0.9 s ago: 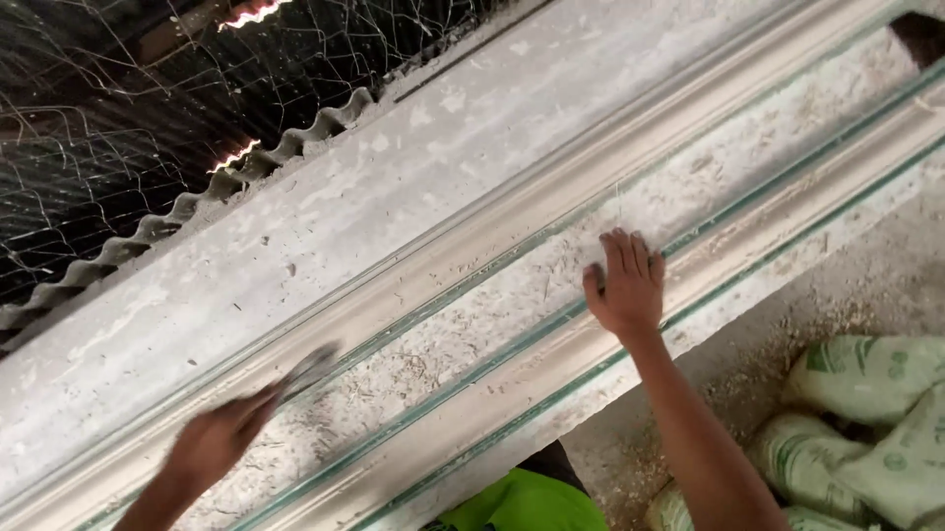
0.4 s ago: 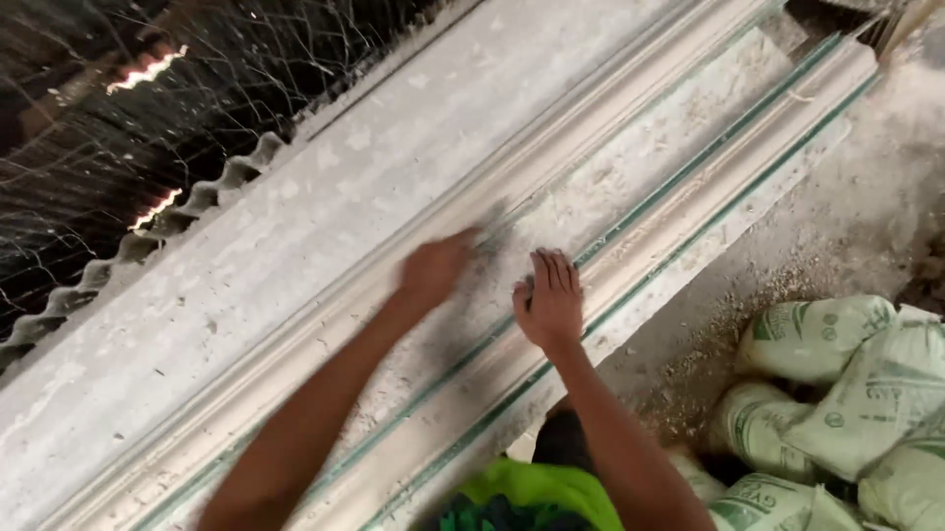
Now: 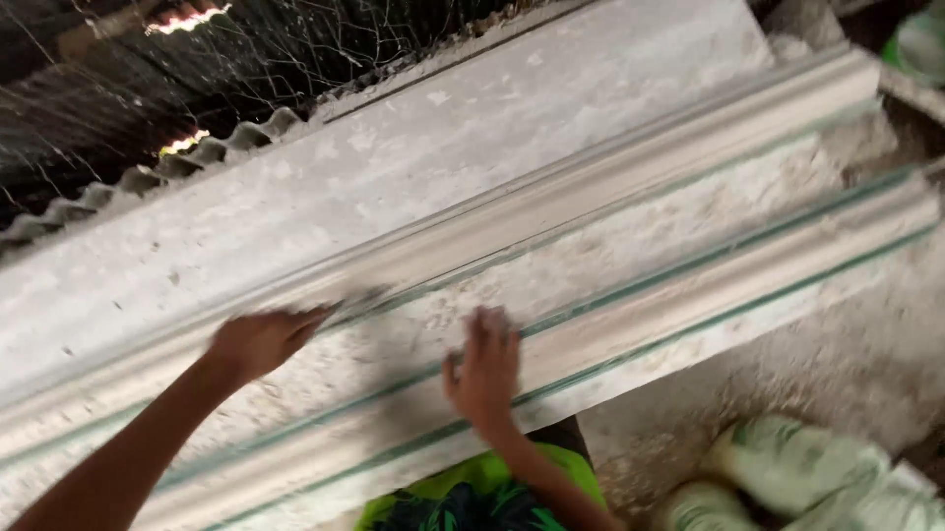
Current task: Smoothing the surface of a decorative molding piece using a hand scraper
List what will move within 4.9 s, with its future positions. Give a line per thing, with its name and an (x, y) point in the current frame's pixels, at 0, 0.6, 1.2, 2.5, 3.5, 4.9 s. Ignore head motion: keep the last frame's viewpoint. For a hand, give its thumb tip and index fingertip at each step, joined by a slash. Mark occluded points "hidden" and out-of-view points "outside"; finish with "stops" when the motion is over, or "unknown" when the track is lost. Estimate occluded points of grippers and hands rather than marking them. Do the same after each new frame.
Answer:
metal hand scraper: (351, 302) (404, 298) (460, 253) (667, 175) (769, 131) (821, 122)
left hand: (318, 329)/(333, 311) (368, 335)/(398, 318) (439, 283)/(450, 263) (650, 198)/(652, 183) (745, 144)/(735, 142) (786, 154)/(818, 134)
right hand: (455, 350)/(472, 313) (713, 229)/(724, 203) (720, 225)/(735, 202) (838, 176)/(850, 148) (873, 136)/(882, 110) (857, 141)/(848, 155)

